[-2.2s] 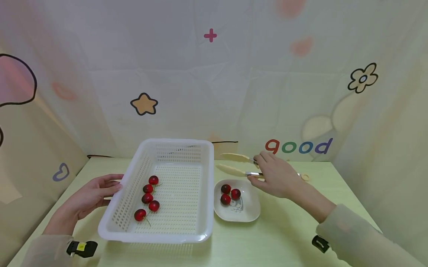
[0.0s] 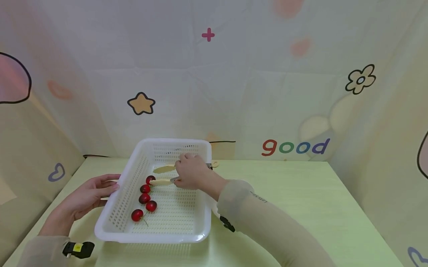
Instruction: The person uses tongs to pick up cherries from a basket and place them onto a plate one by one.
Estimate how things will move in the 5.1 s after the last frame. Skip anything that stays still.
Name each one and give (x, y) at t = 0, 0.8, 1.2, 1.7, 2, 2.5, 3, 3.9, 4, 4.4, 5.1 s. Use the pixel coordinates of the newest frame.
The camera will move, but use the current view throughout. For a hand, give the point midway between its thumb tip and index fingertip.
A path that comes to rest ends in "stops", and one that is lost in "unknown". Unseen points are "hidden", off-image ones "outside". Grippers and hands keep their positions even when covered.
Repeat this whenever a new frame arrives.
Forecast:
cream-tipped metal tongs: (178, 173) (175, 175) (176, 175) (181, 172) (186, 170) (199, 166) (214, 169) (247, 175) (250, 176) (264, 184) (276, 191)
red cherry: (150, 179) (151, 179) (152, 177) (154, 175) (156, 172) (166, 166) (178, 167) (210, 164) (213, 165) (228, 172) (241, 187)
right hand: (184, 173) (180, 176) (181, 174) (185, 171) (189, 169) (201, 166) (213, 169) (244, 174) (246, 175) (259, 182) (270, 189)

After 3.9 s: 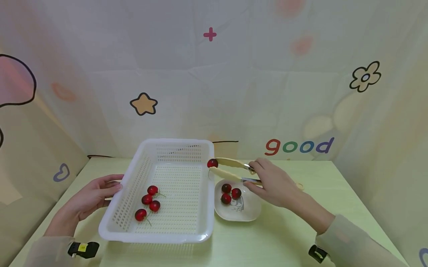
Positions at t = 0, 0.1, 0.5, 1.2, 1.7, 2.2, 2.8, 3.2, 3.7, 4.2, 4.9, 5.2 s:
cream-tipped metal tongs: (250, 174) (253, 175) (267, 184) (280, 191) (280, 191) (276, 182) (264, 169) (249, 167) (229, 166) (209, 171) (190, 176) (185, 177)
red cherry: (213, 164) (215, 164) (231, 171) (244, 186) (248, 193) stops
right hand: (246, 174) (248, 175) (262, 182) (274, 189) (273, 188) (269, 181) (258, 169) (244, 168) (228, 168) (210, 171) (194, 175) (188, 176)

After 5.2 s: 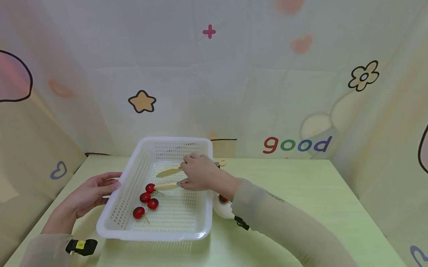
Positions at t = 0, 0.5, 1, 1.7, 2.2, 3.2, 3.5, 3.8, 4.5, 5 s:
cream-tipped metal tongs: (184, 175) (177, 180) (173, 182) (177, 176) (180, 171) (212, 167) (222, 166) (232, 167) (254, 173) (263, 186)
red cherry: (150, 188) (150, 188) (151, 188) (152, 181) (152, 175) (178, 165) (187, 163) (196, 161) (219, 162) (229, 178)
right hand: (187, 174) (181, 178) (178, 181) (181, 175) (184, 170) (211, 166) (220, 167) (228, 168) (249, 173) (258, 185)

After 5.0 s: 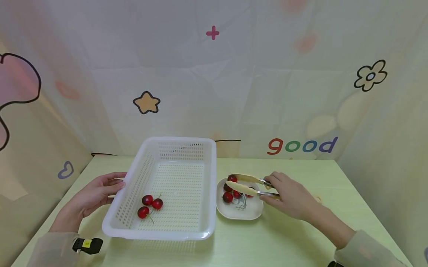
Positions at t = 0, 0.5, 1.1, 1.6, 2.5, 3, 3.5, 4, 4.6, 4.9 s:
cream-tipped metal tongs: (267, 188) (270, 198) (269, 198) (267, 184) (240, 173) (216, 176) (197, 184) (188, 190) (182, 194) (182, 194)
red cherry: (232, 179) (238, 193) (240, 203) stops
right hand: (261, 187) (263, 195) (262, 195) (261, 181) (237, 173) (216, 175) (200, 184) (191, 189) (185, 193) (186, 193)

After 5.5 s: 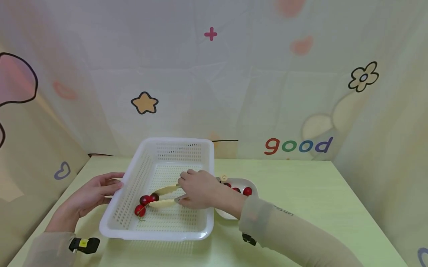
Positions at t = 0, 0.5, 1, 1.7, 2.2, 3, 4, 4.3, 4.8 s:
cream-tipped metal tongs: (183, 191) (189, 182) (204, 174) (230, 174) (253, 178) (264, 200) (267, 199) (267, 190) (259, 178)
red cherry: (154, 198) (156, 186) (168, 175) (191, 170) (214, 170) (227, 194) (227, 207) stops
right hand: (186, 189) (191, 181) (205, 174) (228, 174) (248, 177) (258, 198) (261, 196) (261, 188) (254, 177)

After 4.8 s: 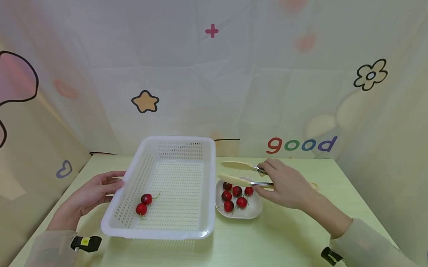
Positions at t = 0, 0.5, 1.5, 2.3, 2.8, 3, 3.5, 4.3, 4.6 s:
cream-tipped metal tongs: (261, 177) (244, 174) (210, 175) (186, 185) (178, 191) (179, 191) (174, 192) (178, 187) (182, 184)
red cherry: (146, 199) (146, 199) (146, 199) (146, 199) (146, 199) (146, 199) (145, 199) (147, 192) (148, 189)
right hand: (255, 176) (239, 174) (211, 175) (189, 185) (183, 190) (183, 189) (179, 192) (183, 186) (186, 183)

